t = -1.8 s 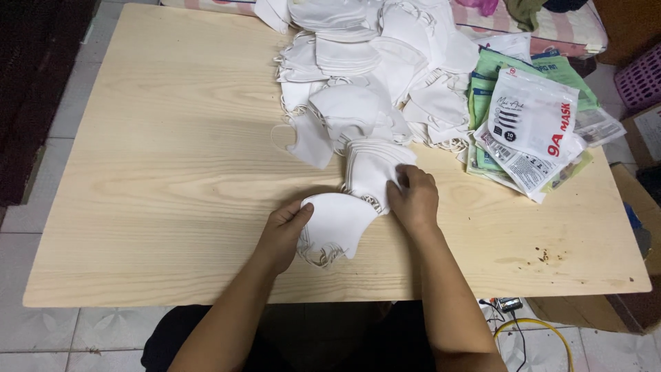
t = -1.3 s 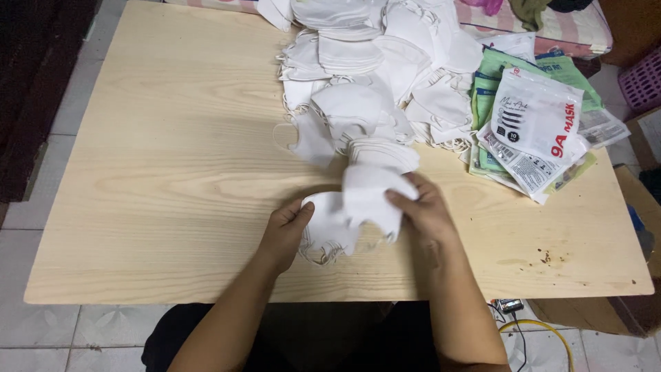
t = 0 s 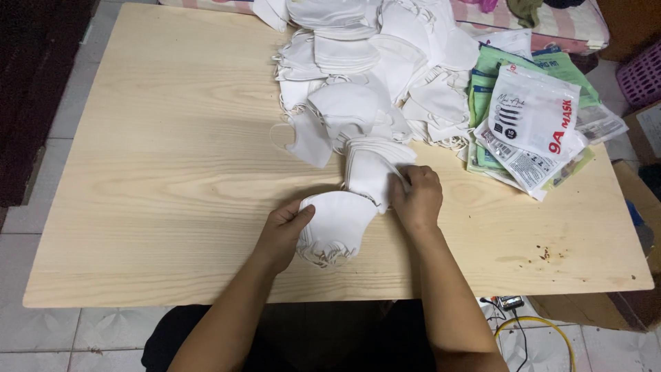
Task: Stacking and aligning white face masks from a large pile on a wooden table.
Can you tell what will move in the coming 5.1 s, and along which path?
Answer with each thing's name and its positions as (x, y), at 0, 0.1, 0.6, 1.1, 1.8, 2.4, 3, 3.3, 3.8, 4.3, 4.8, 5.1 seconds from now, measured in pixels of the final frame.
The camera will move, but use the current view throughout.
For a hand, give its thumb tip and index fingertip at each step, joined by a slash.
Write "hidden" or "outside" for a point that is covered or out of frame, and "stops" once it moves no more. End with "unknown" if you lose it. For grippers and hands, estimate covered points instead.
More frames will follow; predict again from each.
stack of white face masks: (336, 223) (335, 223) (330, 224) (336, 224) (336, 224) (332, 221) (337, 226) (338, 228) (329, 223) (334, 221) (322, 225) (334, 224)
white face mask: (378, 173) (379, 172) (349, 215) hidden hidden hidden hidden hidden hidden hidden hidden hidden
white face mask: hidden hidden (380, 165) (380, 165) (393, 175) (337, 211) hidden hidden hidden hidden hidden hidden
white face mask: hidden hidden hidden hidden hidden (378, 166) (378, 166) (376, 172) (386, 186) (337, 213) hidden hidden
white face mask: hidden hidden hidden hidden hidden hidden hidden hidden hidden hidden (361, 207) (337, 217)
left hand: (314, 206)/(321, 201) (313, 206)/(320, 201) (312, 203)/(319, 198) (313, 206)/(318, 201) (313, 207)/(317, 199) (307, 200)/(314, 196) (313, 214)/(325, 206) (318, 223)/(323, 209) (314, 213)/(317, 204) (308, 200)/(316, 204) (304, 200)/(314, 203) (314, 202)/(322, 205)
right hand: (397, 179)/(404, 172) (402, 172)/(407, 169) (365, 197)/(370, 196) (375, 184)/(380, 182) (408, 174)/(415, 170) (348, 206)/(354, 198) (386, 178)/(396, 172) (390, 183)/(407, 166) (414, 171)/(423, 168) (363, 197)/(368, 191) (385, 185)/(390, 180) (357, 200)/(362, 194)

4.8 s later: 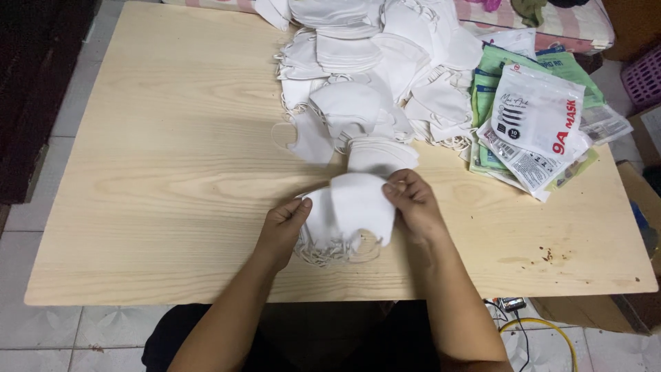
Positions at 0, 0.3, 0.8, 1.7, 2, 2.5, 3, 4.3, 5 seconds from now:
stack of white face masks: (322, 224) (335, 223) (333, 223) (335, 220) (336, 219) (334, 221) (322, 224) (333, 219) (336, 223)
white face mask: (362, 207) (338, 216) hidden hidden hidden hidden hidden hidden hidden
white face mask: hidden (381, 166) (376, 174) (339, 213) hidden hidden hidden hidden hidden
white face mask: hidden hidden hidden (379, 163) (379, 163) (376, 170) (356, 204) hidden hidden
white face mask: hidden hidden hidden hidden hidden hidden (381, 157) (393, 155) (340, 214)
left hand: (305, 199)/(314, 202) (314, 201)/(322, 204) (310, 203)/(311, 203) (311, 202)/(320, 196) (309, 202)/(318, 199) (309, 201)/(317, 199) (308, 200)/(317, 197) (308, 201)/(316, 197) (318, 203)/(324, 197)
right hand: (386, 185)/(391, 180) (358, 199)/(362, 193) (389, 178)/(402, 165) (354, 203)/(356, 200) (388, 174)/(412, 146) (404, 166)/(405, 164) (387, 186)/(386, 185) (423, 165)/(424, 161) (363, 206)/(362, 201)

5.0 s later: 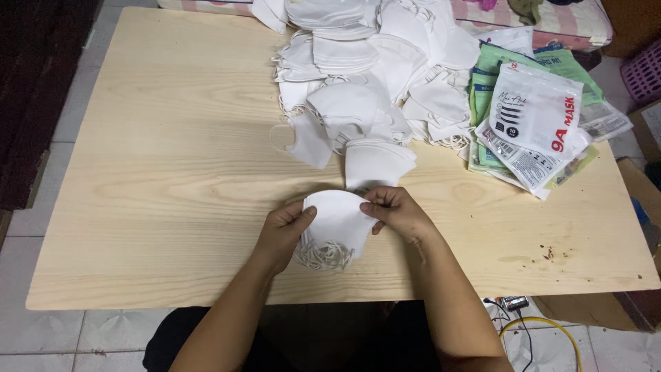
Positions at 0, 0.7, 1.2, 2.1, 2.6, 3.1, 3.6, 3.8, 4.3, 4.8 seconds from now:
white face mask: (378, 165) (379, 168) (355, 203) hidden hidden hidden hidden hidden hidden hidden
white face mask: hidden hidden (379, 160) (379, 160) (377, 169) (341, 210) hidden hidden hidden hidden
white face mask: hidden hidden hidden hidden hidden (376, 162) (376, 162) (372, 167) (375, 184) (338, 212)
left hand: (317, 206)/(323, 200) (312, 206)/(318, 203) (308, 205)/(315, 201) (308, 207)/(312, 203) (309, 219)/(304, 190) (306, 194)/(315, 196) (311, 208)/(317, 211) (313, 203)/(316, 203) (298, 198)/(307, 195) (308, 203)/(315, 197)
right hand: (361, 208)/(361, 204) (402, 169)/(410, 165) (371, 199)/(368, 190) (378, 181)/(383, 173) (401, 167)/(407, 166) (363, 195)/(368, 193) (387, 173)/(412, 143) (391, 171)/(407, 151) (403, 173)/(408, 169) (364, 195)/(366, 191)

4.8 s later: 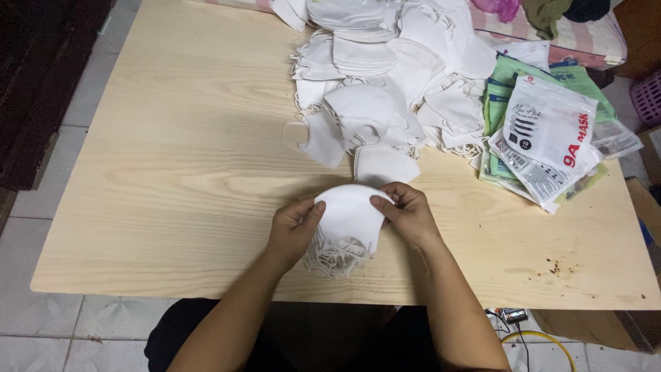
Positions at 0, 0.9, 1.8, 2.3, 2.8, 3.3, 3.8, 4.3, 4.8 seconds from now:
stack of white face masks: (344, 224) (342, 223) (342, 228) (333, 228) (346, 224) (345, 226) (351, 223) (355, 227) (396, 170)
small stack of white face masks: hidden hidden hidden hidden hidden hidden hidden (300, 169) (328, 194)
white face mask: (386, 165) (400, 166) (357, 216) hidden hidden hidden hidden hidden hidden
white face mask: hidden hidden hidden (380, 204) (350, 212) hidden hidden hidden hidden
white face mask: hidden hidden (378, 166) (378, 166) (378, 166) (386, 165) (359, 209) hidden hidden
left hand: (321, 203)/(328, 197) (316, 202)/(324, 199) (318, 200)/(331, 200) (316, 203)/(326, 201) (320, 206)/(327, 200) (317, 205)/(316, 184) (303, 192)/(314, 193) (275, 170)/(281, 170) (305, 194)/(303, 192)
right hand: (375, 199)/(378, 195) (435, 171)/(445, 167) (384, 203)/(387, 195) (410, 190)/(415, 185) (389, 189)/(393, 179) (413, 168)/(415, 164) (379, 200)/(378, 193) (347, 237)/(359, 183) (386, 184)/(405, 143)

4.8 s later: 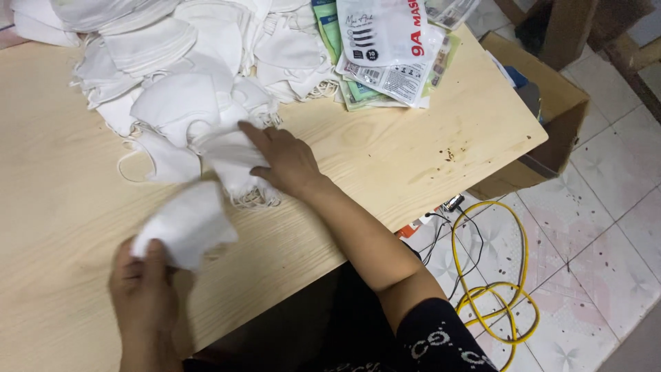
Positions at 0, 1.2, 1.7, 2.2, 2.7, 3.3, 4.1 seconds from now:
stack of white face masks: (238, 162) (159, 191) stops
small stack of white face masks: (186, 224) (191, 240) (226, 244) (225, 240) (216, 242) (209, 251) (224, 253)
white face mask: hidden (248, 221) (231, 241) hidden hidden hidden hidden
white face mask: hidden hidden (228, 167) (228, 167) (229, 174) (230, 233) (207, 260)
left hand: (154, 242)/(155, 240) (159, 235)/(171, 224) (185, 238)/(198, 221) (192, 237)/(204, 222) (183, 237)/(194, 224) (174, 237)/(185, 225) (191, 238)/(208, 225)
right hand: (252, 173)/(243, 124) (253, 195)/(251, 184) (231, 215)/(230, 208) (245, 170)/(251, 131) (265, 154)/(266, 152) (252, 195)/(253, 184) (219, 227)/(210, 219)

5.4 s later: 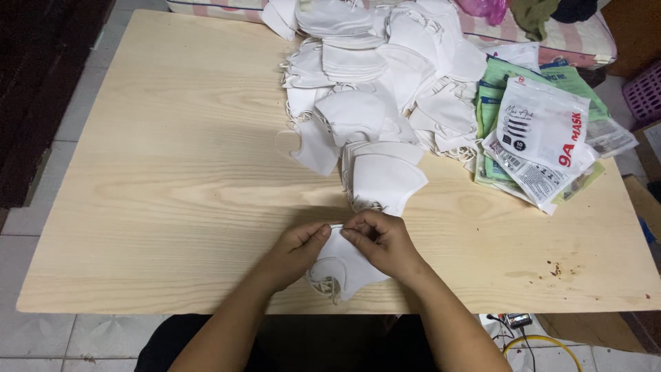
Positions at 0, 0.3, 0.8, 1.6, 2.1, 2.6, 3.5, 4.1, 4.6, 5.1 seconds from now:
small stack of white face masks: (342, 262) (344, 252) (332, 237) (318, 241) (333, 237) (328, 232) (333, 236) stops
white face mask: (388, 181) (388, 181) (378, 181) (352, 232) (338, 234) hidden hidden hidden hidden hidden
white face mask: hidden hidden hidden (388, 177) (388, 177) (393, 205) (338, 231) hidden hidden hidden
white face mask: hidden hidden hidden hidden hidden hidden (388, 178) (381, 182) (390, 185) (340, 229)
left hand: (325, 226)/(343, 226) (326, 231)/(338, 223) (311, 214)/(321, 205) (305, 210)/(313, 202) (312, 211)/(319, 206) (302, 207)/(308, 200) (313, 209)/(320, 207) (313, 214)/(318, 206) (309, 213)/(314, 205) (316, 212)/(323, 207)
right hand: (344, 236)/(347, 231) (361, 213)/(362, 208) (392, 191)/(407, 164) (371, 210)/(372, 200) (352, 212)/(352, 208) (422, 185)/(426, 180) (351, 212)/(353, 208) (396, 189)/(412, 166) (422, 181)/(427, 177) (356, 212)/(357, 208)

